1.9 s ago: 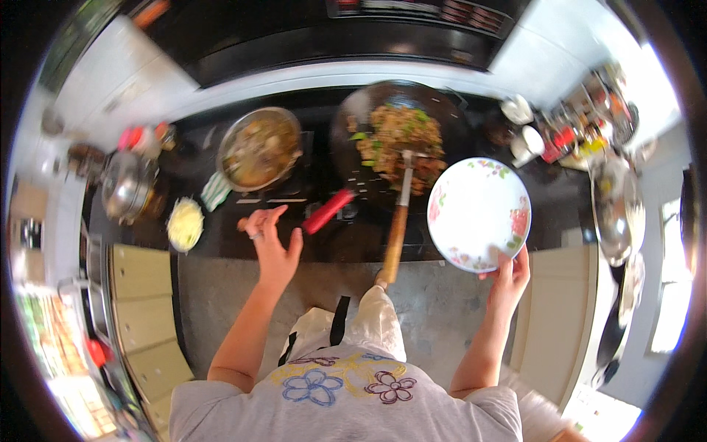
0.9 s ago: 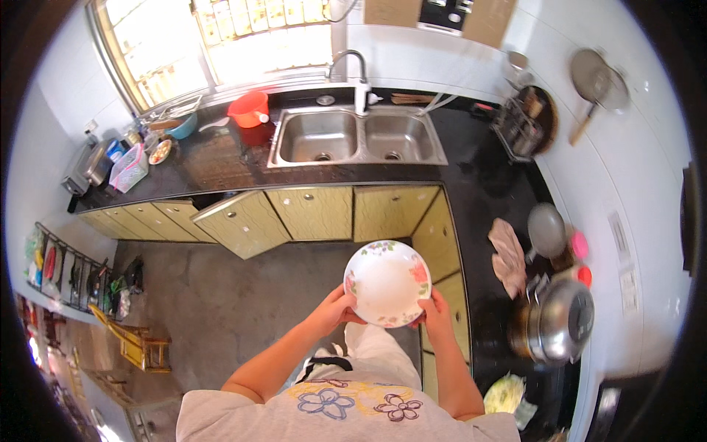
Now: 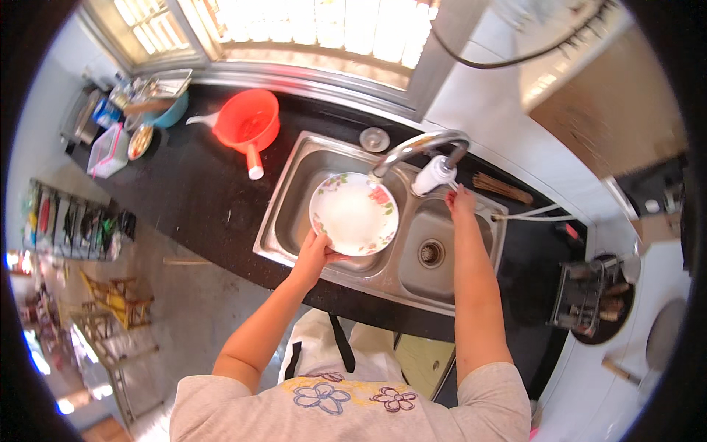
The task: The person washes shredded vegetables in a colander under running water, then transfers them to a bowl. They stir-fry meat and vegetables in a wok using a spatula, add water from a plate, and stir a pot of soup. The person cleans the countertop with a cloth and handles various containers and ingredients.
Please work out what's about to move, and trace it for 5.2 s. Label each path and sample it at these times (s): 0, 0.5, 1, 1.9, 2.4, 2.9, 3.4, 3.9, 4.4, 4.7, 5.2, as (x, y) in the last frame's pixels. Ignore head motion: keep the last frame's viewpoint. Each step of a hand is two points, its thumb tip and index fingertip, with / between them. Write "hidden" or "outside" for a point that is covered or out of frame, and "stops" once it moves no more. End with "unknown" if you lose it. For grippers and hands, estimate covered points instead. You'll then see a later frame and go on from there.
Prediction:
white floral plate: (353, 214) (352, 219) (361, 187) (366, 237) (618, 279) (669, 231) (665, 219) stops
left hand: (328, 238)/(332, 224) (333, 245)/(337, 233) (353, 219)/(349, 204) (352, 236)/(354, 233) (612, 270)/(609, 266) (668, 247)/(664, 244) (665, 239)/(660, 232) (666, 237)/(662, 235) stops
right hand: (458, 185)/(451, 190) (449, 194)/(444, 198) (450, 197)/(446, 198) (456, 224)/(459, 218) (676, 276)/(677, 275) unknown

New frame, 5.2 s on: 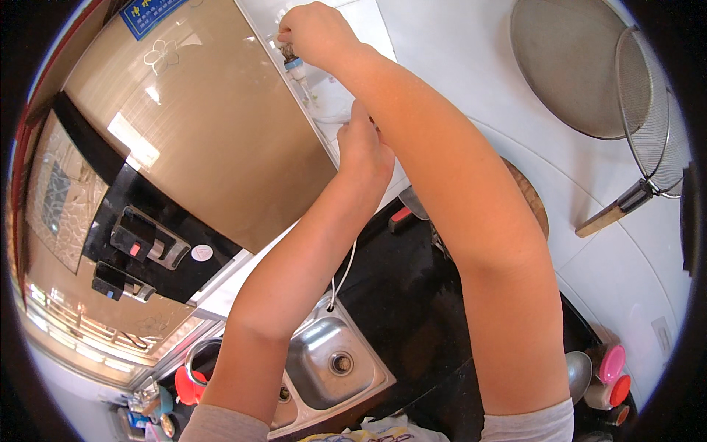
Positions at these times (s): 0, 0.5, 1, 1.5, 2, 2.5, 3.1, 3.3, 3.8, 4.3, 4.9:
white floral plate: (334, 99) (373, 110) (453, 395) outside hidden hidden hidden hidden hidden hidden hidden
left hand: (370, 97)/(381, 104) (385, 128)/(398, 124) (423, 422)/(454, 390) outside unknown
right hand: (283, 41)/(290, 40) (408, 44)/(425, 18) (516, 430)/(527, 380) unknown

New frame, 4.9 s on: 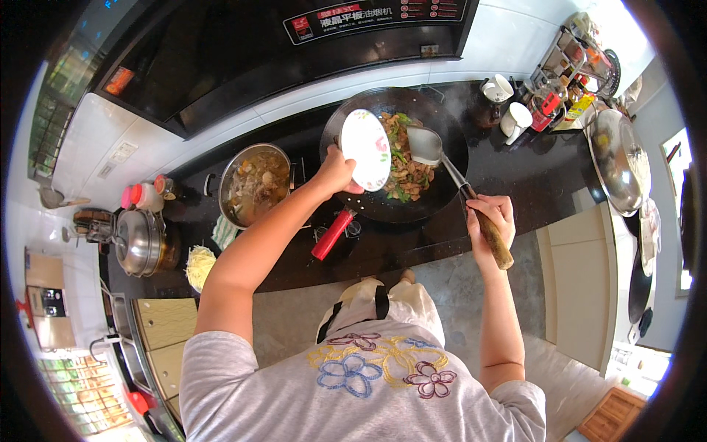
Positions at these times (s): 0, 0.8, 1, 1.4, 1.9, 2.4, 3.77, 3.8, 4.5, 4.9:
white floral plate: (366, 150) (426, 188) (472, 220) (505, 203) (479, 200) stops
metal spatula with wooden handle: (464, 186) (516, 155) (492, 166) (468, 195) (502, 165) (454, 144) (460, 146) (453, 144) (391, 168) (394, 227)
left hand: (352, 161)/(345, 152) (405, 211)/(403, 190) (456, 240)/(456, 223) (478, 212)/(475, 201) (477, 220)/(475, 212) (369, 222)/(365, 211) (346, 234)/(336, 219) stops
right hand: (472, 210)/(472, 203) (531, 169)/(531, 165) (508, 191)/(510, 186) (483, 227)/(486, 220) (522, 166)/(518, 162) (468, 132)/(473, 134) (476, 134)/(474, 138) (469, 140)/(467, 142) (412, 195)/(401, 189) (417, 270)/(405, 261)

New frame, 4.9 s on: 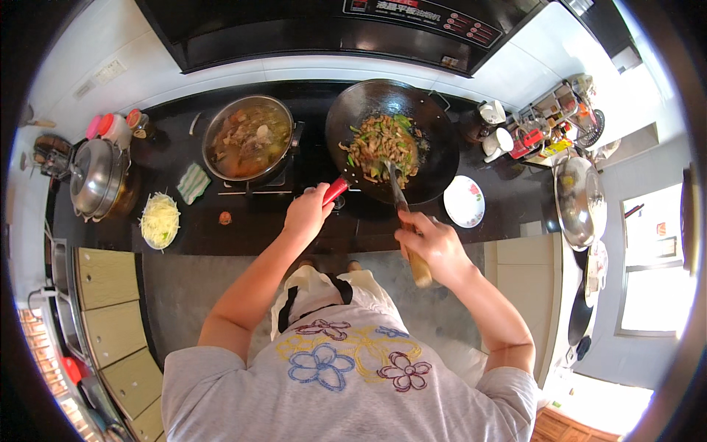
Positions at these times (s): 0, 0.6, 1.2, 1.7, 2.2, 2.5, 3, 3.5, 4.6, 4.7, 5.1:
metal spatula with wooden handle: (400, 202) (459, 161) (425, 204) (427, 165) (404, 186) (410, 172) (453, 152) (427, 188) (416, 163) (417, 150) (407, 172)
right hand: (414, 247)/(407, 235) (478, 156)/(475, 157) (441, 253)/(436, 239) (425, 199)/(422, 184) (414, 225)/(406, 213) (418, 205)/(416, 194) (472, 153)/(471, 152) (443, 244)/(437, 230) (418, 203)/(416, 192) (420, 182)/(418, 174) (427, 211)/(426, 204)

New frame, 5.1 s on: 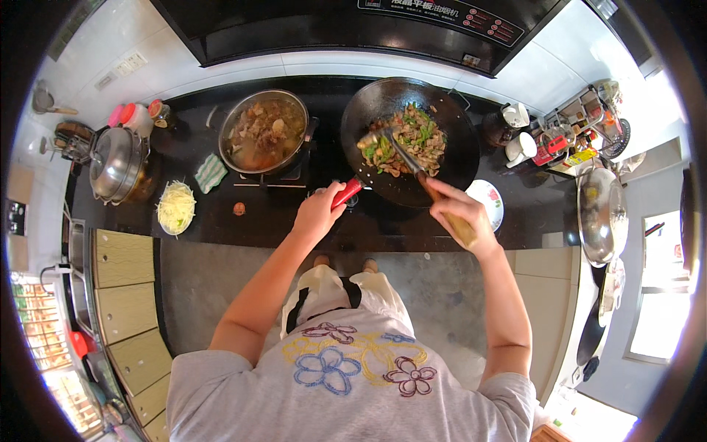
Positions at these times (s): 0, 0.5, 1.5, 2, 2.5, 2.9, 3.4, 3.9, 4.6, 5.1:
metal spatula with wooden handle: (418, 172) (422, 196) (438, 166) (421, 193) (414, 189) (430, 196) (406, 170) (419, 193) (425, 191) (427, 191)
left hand: (343, 208)/(342, 187) (344, 206)/(342, 187) (344, 207)/(342, 188) (345, 207)/(344, 188) (343, 207)/(341, 187) (343, 206)/(341, 187) (345, 205)/(343, 185) (344, 206)/(341, 186) (343, 208)/(342, 185) (328, 228)/(338, 202)
right hand: (437, 214)/(436, 207) (429, 240)/(427, 228) (442, 204)/(440, 197) (423, 235)/(422, 222) (411, 228)/(408, 214) (431, 236)/(429, 226) (417, 211)/(410, 201) (425, 245)/(421, 234) (422, 229)/(414, 221) (411, 240)/(429, 213)

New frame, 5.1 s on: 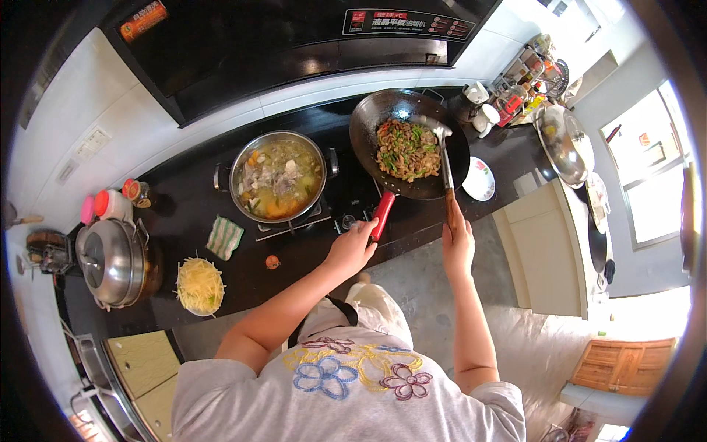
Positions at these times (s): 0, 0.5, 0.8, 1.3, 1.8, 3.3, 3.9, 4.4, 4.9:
metal spatula with wooden handle: (449, 182) (442, 169) (353, 182) (418, 195) (380, 183) (307, 190) (317, 195) (297, 194) (305, 201)
left hand: (374, 245)/(375, 219) (236, 208)/(235, 203) (224, 178)/(219, 173) stops
right hand: (448, 226)/(458, 199) (444, 216)/(452, 196) (395, 246)/(394, 220) (424, 245)/(428, 229) (404, 245)/(408, 223) (341, 236)/(332, 209) (352, 242)/(341, 215) (328, 235)/(318, 210) (337, 251)/(331, 227)

